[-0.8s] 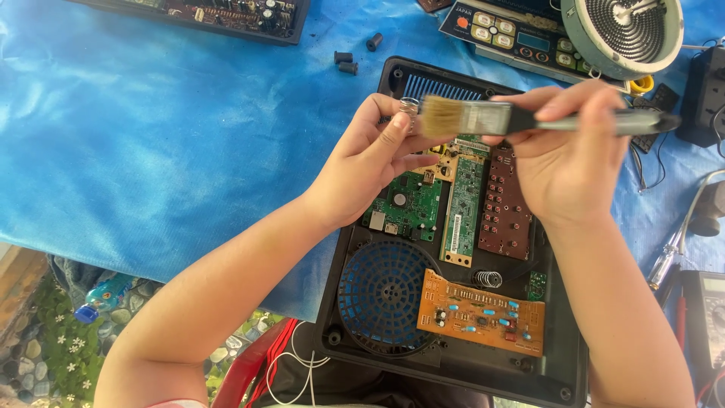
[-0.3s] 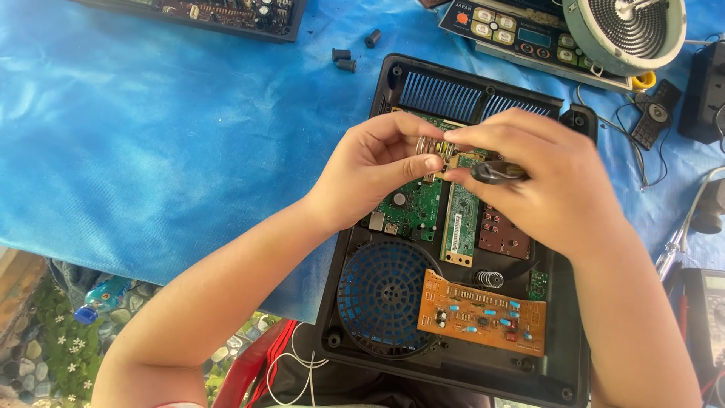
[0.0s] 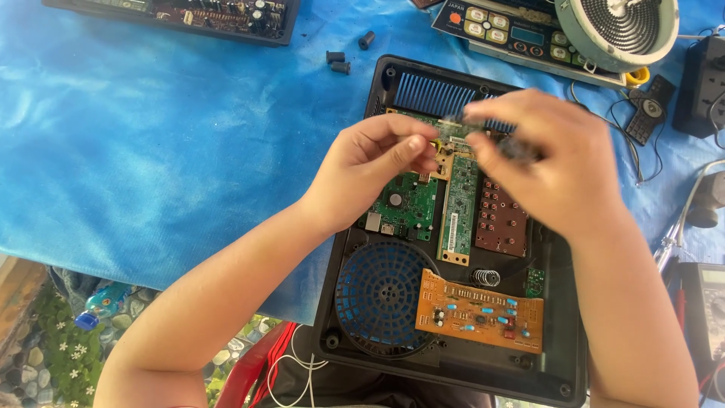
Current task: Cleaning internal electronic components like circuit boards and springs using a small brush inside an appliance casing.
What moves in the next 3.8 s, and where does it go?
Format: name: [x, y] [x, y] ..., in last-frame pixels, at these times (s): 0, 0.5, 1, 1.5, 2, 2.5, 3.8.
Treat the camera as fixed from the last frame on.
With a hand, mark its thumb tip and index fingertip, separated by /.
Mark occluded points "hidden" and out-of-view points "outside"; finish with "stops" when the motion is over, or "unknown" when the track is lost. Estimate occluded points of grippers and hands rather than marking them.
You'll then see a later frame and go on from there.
small paintbrush with dark handle: [518, 148] [562, 119] [539, 130] [538, 131] [535, 131] [575, 119] [633, 153]
metal coil spring: [455, 124] [537, 126] [523, 141] [523, 140] stops
left hand: [419, 144]/[435, 137] [385, 120]/[408, 118] [386, 151]/[397, 117] [384, 147]/[390, 115] [387, 148]/[393, 115] [371, 128]/[369, 98] [348, 69]/[357, 36]
right hand: [472, 136]/[467, 117] [563, 130]/[552, 108] [546, 144]/[550, 151] [539, 146]/[532, 127] [535, 151]/[530, 126] [552, 141]/[561, 121] [621, 156]/[638, 145]

